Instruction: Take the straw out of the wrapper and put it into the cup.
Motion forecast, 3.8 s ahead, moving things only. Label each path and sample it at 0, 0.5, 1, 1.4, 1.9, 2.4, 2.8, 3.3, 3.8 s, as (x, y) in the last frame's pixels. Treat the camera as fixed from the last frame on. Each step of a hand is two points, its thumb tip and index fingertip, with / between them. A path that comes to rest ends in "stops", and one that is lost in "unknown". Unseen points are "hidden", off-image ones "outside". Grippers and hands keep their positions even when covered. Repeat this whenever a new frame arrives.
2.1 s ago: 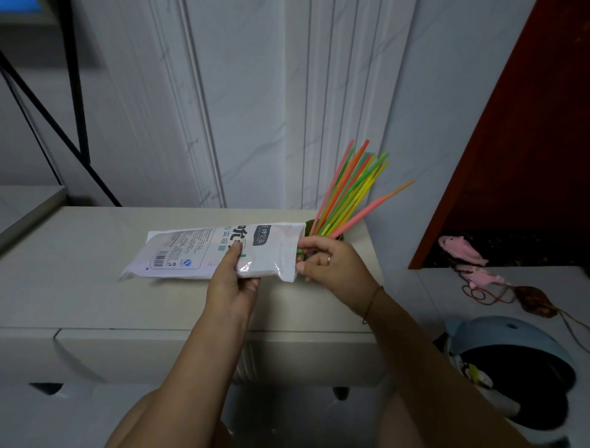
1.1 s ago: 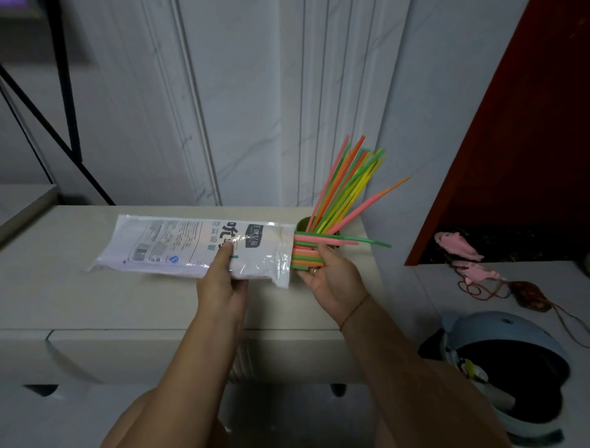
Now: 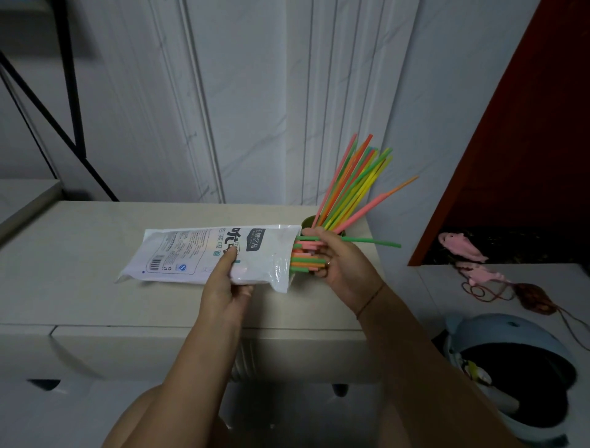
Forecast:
white plastic straw bag: (215, 255) (210, 256) (216, 247) (205, 249) (216, 253) (202, 255) (204, 256) (211, 257) (215, 253)
bunch of pink and green straws: (318, 241) (322, 239) (321, 243) (319, 242) (326, 242) (341, 232) (367, 219) (365, 203) (369, 204)
right hand: (312, 229)/(302, 233) (379, 223)/(372, 226) (329, 227)/(308, 234) (333, 238)/(327, 236) (332, 235)/(324, 232) (352, 221)/(343, 222) (354, 211)/(348, 215) (344, 211)/(342, 215) (338, 230)/(340, 251)

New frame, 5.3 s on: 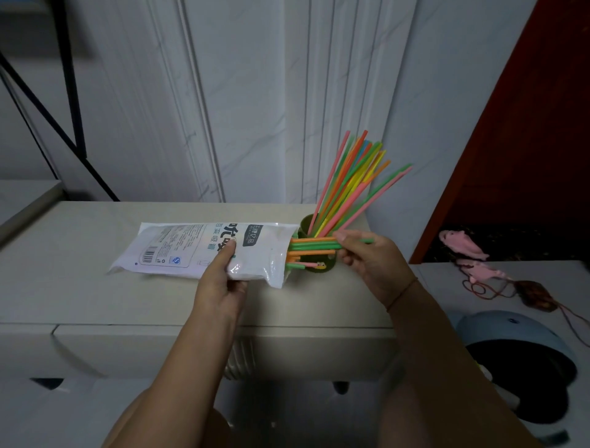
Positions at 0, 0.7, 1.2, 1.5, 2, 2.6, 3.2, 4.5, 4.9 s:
white plastic straw bag: (208, 251) (207, 255) (187, 261) (196, 258) (210, 254) (221, 254) (205, 253) (197, 257) (205, 255)
bunch of green and orange straws: (324, 245) (356, 231) (367, 214) (402, 199) (363, 201) (365, 214) (365, 214) hidden hidden
bunch of orange, pink and green straws: hidden (305, 261) (287, 261) (292, 262) (307, 261) (321, 263) (330, 251) (401, 194) (366, 199)
left hand: (242, 241)/(232, 236) (240, 246)/(231, 240) (224, 250)/(215, 245) (231, 248)/(223, 244) (243, 245)/(234, 241) (254, 245)/(244, 242) (244, 242)/(233, 239) (235, 246)/(227, 243) (241, 245)/(231, 242)
right hand: (337, 234)/(332, 236) (342, 224)/(339, 225) (369, 203)/(363, 209) (396, 193)/(392, 199) (342, 209)/(342, 210) (338, 238)/(332, 254) (343, 246)/(343, 245) (383, 195)/(379, 196) (343, 213)/(343, 216)

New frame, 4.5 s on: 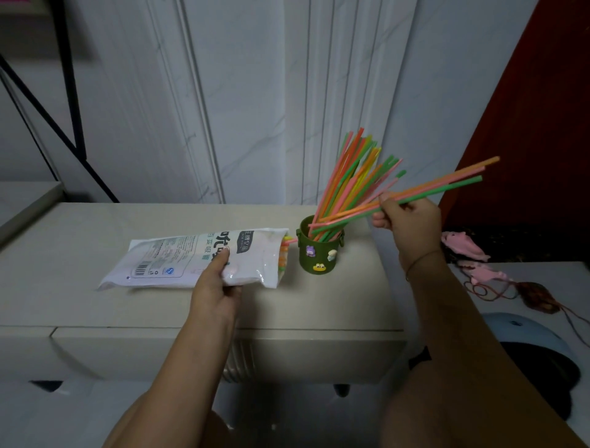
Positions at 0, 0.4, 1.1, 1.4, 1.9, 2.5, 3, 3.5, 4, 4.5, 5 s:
white plastic straw bag: (196, 259) (204, 257) (210, 253) (212, 250) (203, 220) (208, 243) (197, 255) (215, 259) (211, 259) (198, 259) (195, 258)
bunch of orange, pink and green straws: (402, 196) (366, 200) stops
bunch of yellow, green, pink and orange straws: hidden hidden hidden hidden hidden (309, 260) (316, 249) (328, 248) (340, 240) (361, 222) (417, 196)
left hand: (235, 248)/(226, 245) (240, 247)/(231, 244) (245, 244)/(234, 242) (250, 241)/(239, 236) (256, 233)/(239, 220) (243, 237)/(234, 229) (233, 246)/(223, 240) (246, 251)/(235, 247) (240, 247)/(229, 246) (231, 246)/(221, 244) (229, 246)/(218, 245)
right hand: (384, 196)/(379, 198) (344, 214)/(343, 217) (348, 231)/(349, 233) (312, 253)/(309, 247) (326, 240)/(309, 234) (311, 249)/(305, 246) (340, 240)/(337, 242) (321, 237)/(313, 234) (323, 234)/(318, 228) (355, 214)/(352, 220) (407, 189)/(404, 198)

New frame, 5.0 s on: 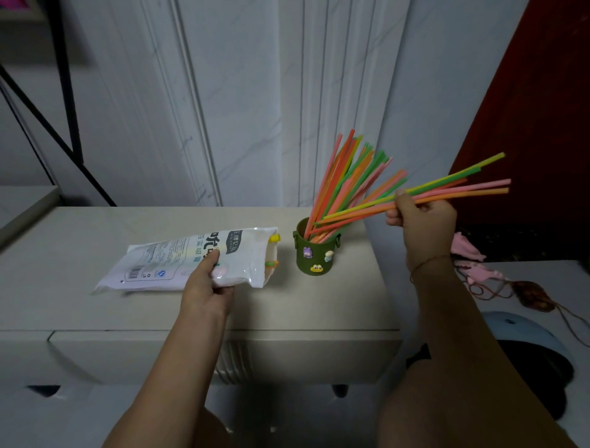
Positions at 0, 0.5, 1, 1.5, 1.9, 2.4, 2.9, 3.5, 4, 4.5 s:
white plastic straw bag: (192, 260) (201, 260) (208, 261) (210, 254) (196, 221) (195, 230) (192, 253) (198, 260) (219, 263) (186, 266)
bunch of yellow, green, pink and orange straws: (410, 197) (363, 204) (362, 204) (368, 214) (368, 214) (368, 214) (368, 214) (368, 214) (368, 214) hidden
bunch of thick yellow, green and orange straws: hidden hidden hidden (294, 264) (307, 273) (305, 282) (312, 256) (333, 249) (350, 244) (383, 217)
left hand: (226, 248)/(215, 248) (234, 249)/(226, 245) (241, 248)/(231, 246) (243, 245)/(230, 240) (242, 230)/(232, 222) (231, 228)/(228, 224) (228, 246)/(219, 239) (229, 247)/(222, 243) (245, 252)/(236, 247) (218, 252)/(211, 246)
right hand: (401, 190)/(397, 199) (342, 212)/(341, 216) (346, 212)/(348, 219) (332, 239)/(333, 249) (317, 249)/(296, 246) (301, 263)/(292, 267) (332, 246)/(330, 248) (337, 238)/(333, 241) (314, 238)/(313, 239) (375, 205)/(373, 211)

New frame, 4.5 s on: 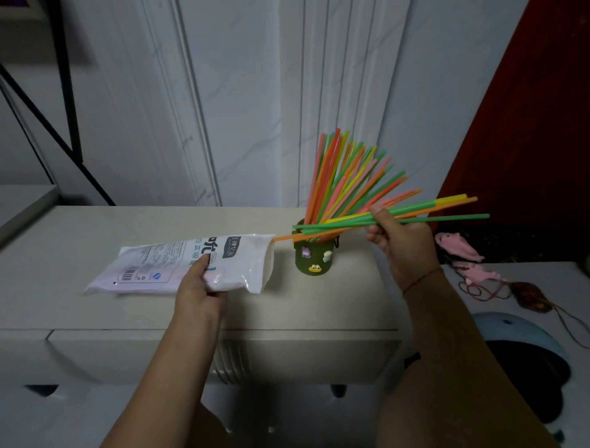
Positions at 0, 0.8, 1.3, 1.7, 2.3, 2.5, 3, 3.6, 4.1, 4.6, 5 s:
white plastic straw bag: (186, 265) (192, 263) (191, 262) (198, 262) (204, 255) (206, 244) (214, 203) (223, 222) (213, 209) (201, 236) (219, 250)
bunch of thick yellow, green and orange straws: (383, 217) (395, 196) (356, 205) (353, 206) (352, 215) stops
bunch of pink straws: hidden hidden hidden hidden hidden hidden hidden (318, 284) (319, 280) (316, 269) (338, 259)
left hand: (218, 252)/(211, 246) (221, 251)/(215, 246) (222, 250)/(214, 245) (230, 250)/(221, 245) (235, 245)/(227, 241) (242, 242)/(231, 237) (263, 230)/(247, 218) (257, 236)/(251, 227) (248, 233)/(251, 226) (234, 241)/(233, 240) (247, 249)/(242, 250)
right hand: (374, 205)/(372, 211) (367, 192)/(367, 200) (331, 214)/(335, 220) (355, 204)/(355, 212) (335, 238)/(339, 245) (317, 257)/(307, 257) (302, 258)/(281, 254) (314, 254)/(306, 251) (315, 255)/(304, 256) (324, 262)/(324, 264) (316, 251)/(310, 249)

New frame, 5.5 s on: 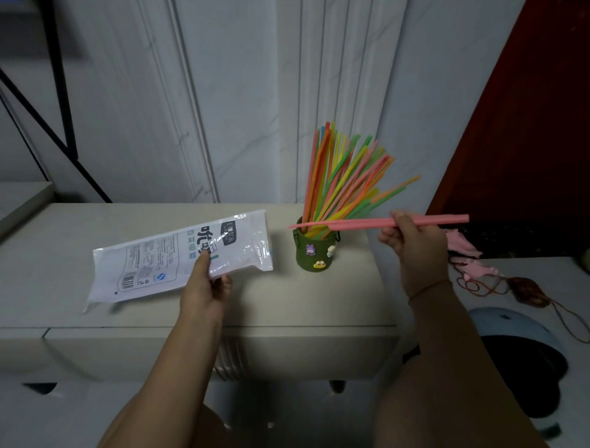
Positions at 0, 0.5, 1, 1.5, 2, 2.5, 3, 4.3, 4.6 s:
white plastic straw bag: (183, 258) (189, 255) (205, 252) (210, 250) (205, 245) (200, 207) (194, 244) (191, 259) (196, 258)
bunch of pink straws: (383, 223) (388, 206) (352, 211) (353, 212) (347, 217) (347, 217) (347, 217) (347, 217) hidden
bunch of purple and blue straws: hidden hidden hidden hidden hidden (307, 283) (305, 267) (396, 204) (379, 206)
left hand: (213, 249)/(208, 251) (220, 248)/(215, 252) (233, 247)/(228, 249) (237, 246)/(232, 248) (237, 242)/(234, 245) (256, 238)/(242, 226) (233, 247)/(228, 245) (225, 255)/(218, 254) (230, 254)/(222, 254)
right hand: (398, 211)/(390, 212) (393, 194)/(388, 194) (331, 221)/(338, 219) (340, 215)/(343, 227) (329, 241)/(330, 253) (315, 256)/(295, 255) (311, 263)/(308, 262) (397, 192)/(394, 192) (373, 196)/(369, 202)

